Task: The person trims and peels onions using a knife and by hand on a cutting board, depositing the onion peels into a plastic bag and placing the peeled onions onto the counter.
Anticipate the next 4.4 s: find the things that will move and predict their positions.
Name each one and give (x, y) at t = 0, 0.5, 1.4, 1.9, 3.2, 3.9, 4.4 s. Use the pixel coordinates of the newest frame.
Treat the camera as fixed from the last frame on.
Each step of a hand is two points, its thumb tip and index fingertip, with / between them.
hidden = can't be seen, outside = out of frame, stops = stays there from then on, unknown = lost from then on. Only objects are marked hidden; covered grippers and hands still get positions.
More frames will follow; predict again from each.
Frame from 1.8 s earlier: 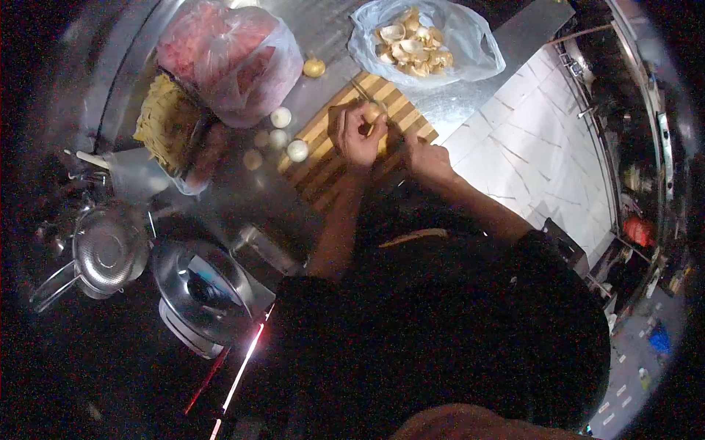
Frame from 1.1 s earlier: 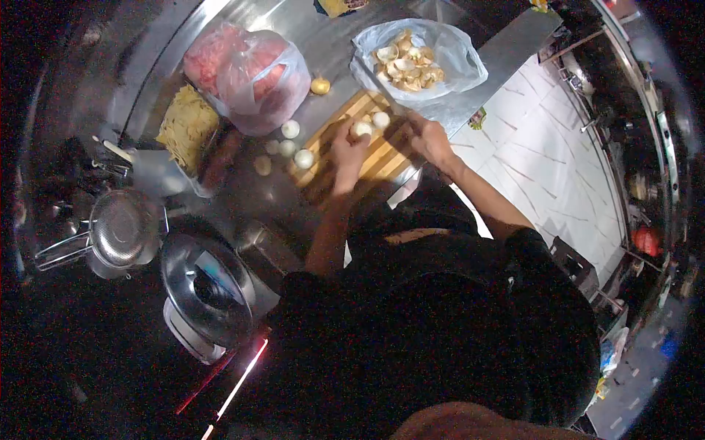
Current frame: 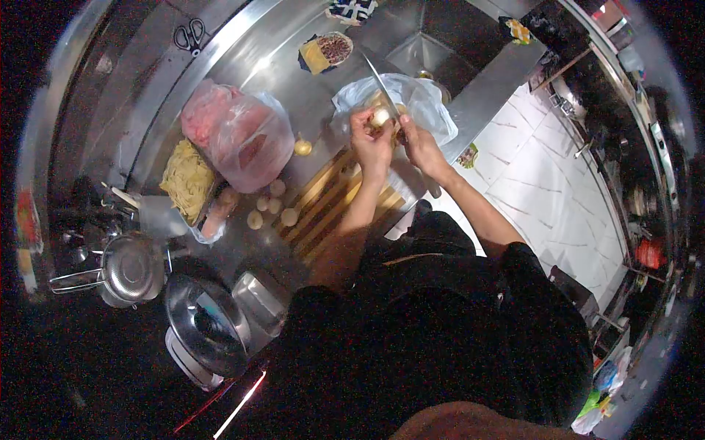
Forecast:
kitchen knife with white handle: (394, 111) (401, 95) (390, 100) (388, 101) (399, 110) stops
left hand: (391, 120)/(372, 111) (384, 116)/(376, 102) (382, 111)/(365, 103) (374, 108)/(371, 101) (381, 106)/(380, 105) (385, 106)/(382, 109) (381, 125)/(375, 111)
right hand: (406, 116)/(401, 135) (413, 95)/(404, 117) (401, 103)/(389, 119) (400, 103)/(393, 111) (408, 109)/(401, 117) (390, 116)/(398, 126) (390, 113)/(390, 121)

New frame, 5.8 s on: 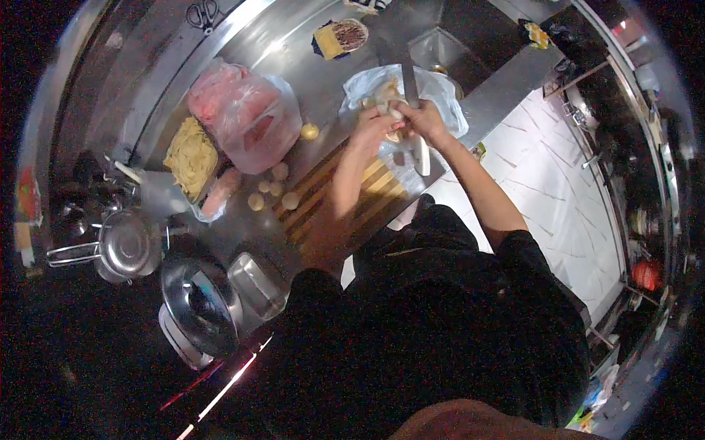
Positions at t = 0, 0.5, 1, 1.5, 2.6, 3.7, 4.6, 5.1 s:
kitchen knife with white handle: (413, 102) (412, 100) (406, 101) (407, 99) (412, 97) (433, 97) (350, 166) (356, 189)
small onion: (397, 110) (393, 109) (393, 117) (392, 110) (396, 109) (417, 103) (327, 192) (337, 192)
left hand: (395, 114)/(399, 108) (390, 113)/(389, 107) (381, 117)/(384, 104) (385, 105)/(389, 100) (391, 103)/(396, 96) (387, 89)/(387, 74) (335, 194)/(324, 183) (344, 196)/(330, 185)
right hand: (395, 105)/(401, 116) (391, 101)/(399, 106) (394, 108)/(396, 111) (392, 109)/(395, 104) (398, 108)/(398, 96) (420, 103)/(419, 102) (371, 191)/(372, 177) (375, 215)/(378, 205)

